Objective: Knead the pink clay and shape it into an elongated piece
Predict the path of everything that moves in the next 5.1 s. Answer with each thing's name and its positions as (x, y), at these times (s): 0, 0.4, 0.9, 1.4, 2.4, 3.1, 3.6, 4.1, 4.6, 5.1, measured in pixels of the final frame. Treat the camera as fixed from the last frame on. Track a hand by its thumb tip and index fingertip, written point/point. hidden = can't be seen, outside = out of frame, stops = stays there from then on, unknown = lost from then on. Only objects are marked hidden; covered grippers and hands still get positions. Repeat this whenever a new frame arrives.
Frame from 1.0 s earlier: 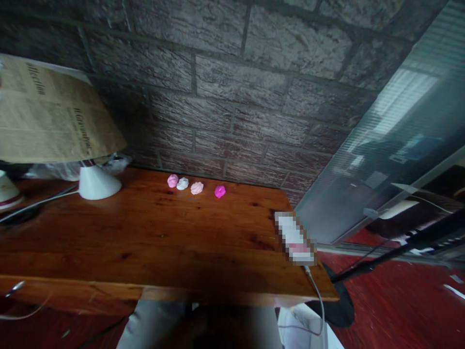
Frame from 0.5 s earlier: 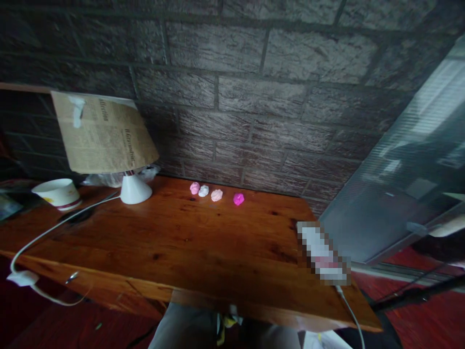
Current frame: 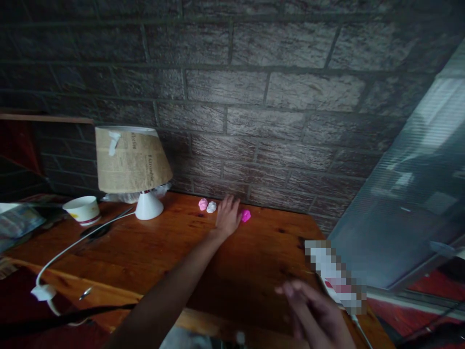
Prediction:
pale pink clay: hidden hidden hidden (222, 216) (234, 220) (250, 227) (253, 234) (249, 228) (247, 232) (237, 216)
left hand: (240, 214)/(241, 202) (229, 215)/(232, 210) (236, 211)/(240, 208) (246, 210)/(231, 221) (253, 215)/(244, 225) (262, 238)/(262, 223) (256, 223)/(257, 218) (263, 238)/(261, 223) (261, 243)/(260, 228) (250, 215)/(247, 217)
right hand: (280, 267)/(264, 277) (243, 213)/(242, 225) (238, 221)/(237, 233) (237, 221)/(233, 234) (241, 212)/(227, 222) (253, 206)/(244, 213) (252, 204)/(252, 223) (255, 204)/(246, 217) (260, 205)/(247, 217) (249, 209)/(236, 224)

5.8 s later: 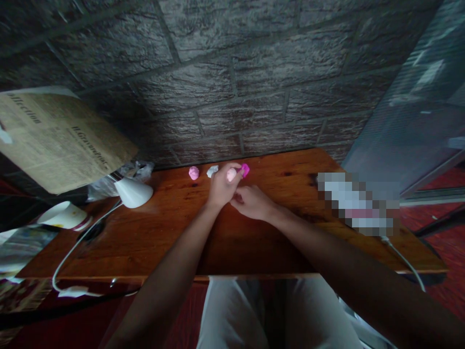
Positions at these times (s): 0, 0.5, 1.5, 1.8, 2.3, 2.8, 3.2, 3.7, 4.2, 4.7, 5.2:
pale pink clay: (231, 174) (233, 180) (232, 179) (240, 180) (239, 170) (246, 170) (250, 175) (250, 177) (249, 176) (245, 178) (245, 182)
left hand: (243, 171)/(241, 170) (247, 171)/(236, 186) (241, 168)/(240, 184) (238, 166)/(242, 187) (240, 167)/(243, 181) (253, 175)/(246, 167) (252, 178)/(249, 175) (254, 179)/(254, 171) (252, 175)/(256, 173) (256, 182)/(255, 175) (249, 178)/(253, 184)
right hand: (232, 200)/(232, 205) (231, 202)/(231, 209) (230, 202)/(229, 207) (231, 202)/(231, 207) (234, 198)/(233, 203) (240, 182)/(238, 177) (241, 182)/(242, 174) (244, 186)/(241, 189) (236, 185)/(240, 187) (246, 192)/(240, 193) (244, 193)/(240, 196)

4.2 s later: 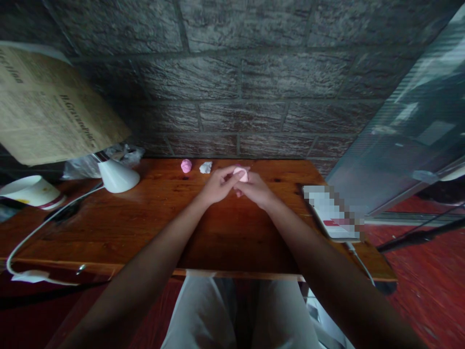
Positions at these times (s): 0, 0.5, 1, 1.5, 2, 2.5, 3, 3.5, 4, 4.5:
pale pink clay: (241, 174) (237, 176) (237, 180) (235, 179) (234, 175) (235, 180) stops
left hand: (245, 173)/(248, 173) (247, 181)/(247, 175) (241, 177)/(244, 183) (239, 172)/(245, 174) (249, 181)/(244, 189) (247, 179)/(247, 183) (247, 179)/(250, 173) (244, 174)/(244, 190) (245, 174)/(248, 183) (244, 177)/(247, 176)
right hand: (228, 182)/(231, 184) (236, 190)/(230, 190) (234, 191)/(230, 193) (231, 192)/(229, 191) (234, 187)/(229, 188) (232, 191)/(228, 193) (234, 195)/(226, 195) (233, 194)/(227, 195) (232, 196)/(227, 198) (231, 195)/(224, 195)

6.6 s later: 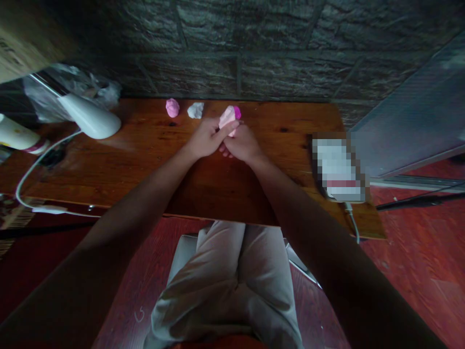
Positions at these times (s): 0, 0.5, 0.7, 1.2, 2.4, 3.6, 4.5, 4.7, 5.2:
pale pink clay: (228, 119) (233, 118) (230, 121) (231, 115) (230, 113) (227, 107) (233, 113) stops
left hand: (237, 123)/(235, 137) (246, 132)/(244, 131) (240, 127)/(236, 137) (243, 124)/(240, 130) (243, 127)/(234, 132) (235, 114)/(239, 118) (242, 128)/(239, 133) stops
right hand: (219, 135)/(215, 139) (229, 135)/(226, 138) (226, 138)/(224, 143) (222, 135)/(226, 140) (226, 135)/(230, 140) (219, 128)/(225, 135) (219, 140)/(224, 143) stops

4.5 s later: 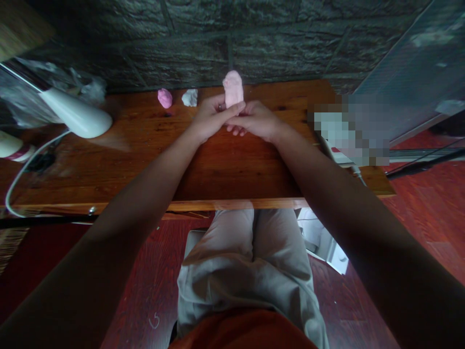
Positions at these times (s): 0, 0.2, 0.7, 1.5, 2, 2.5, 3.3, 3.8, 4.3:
left hand: (244, 104)/(241, 112) (245, 105)/(241, 114) (245, 105)/(240, 113) (243, 94)/(234, 97) (240, 90)/(233, 100) (240, 90)/(235, 103) (239, 87)/(232, 108) (239, 89)/(232, 110) unknown

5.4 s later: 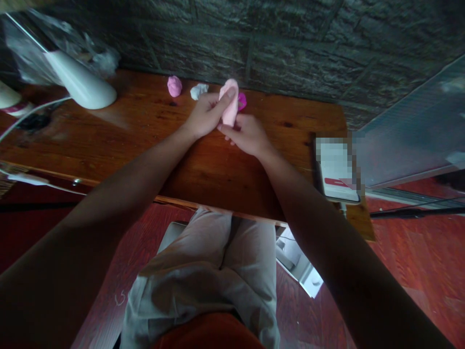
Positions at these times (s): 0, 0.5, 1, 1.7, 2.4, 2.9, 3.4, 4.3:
pale pink clay: (230, 102) (229, 101) (229, 101) (227, 97) (231, 93) (241, 96) (237, 96) (242, 86)
left hand: (233, 91)/(225, 118) (234, 93)/(231, 112) (236, 92)/(226, 116) (242, 102)/(239, 105) (241, 103)/(239, 116) (243, 103)/(240, 114) (247, 109)/(247, 122) (245, 100)/(245, 106)

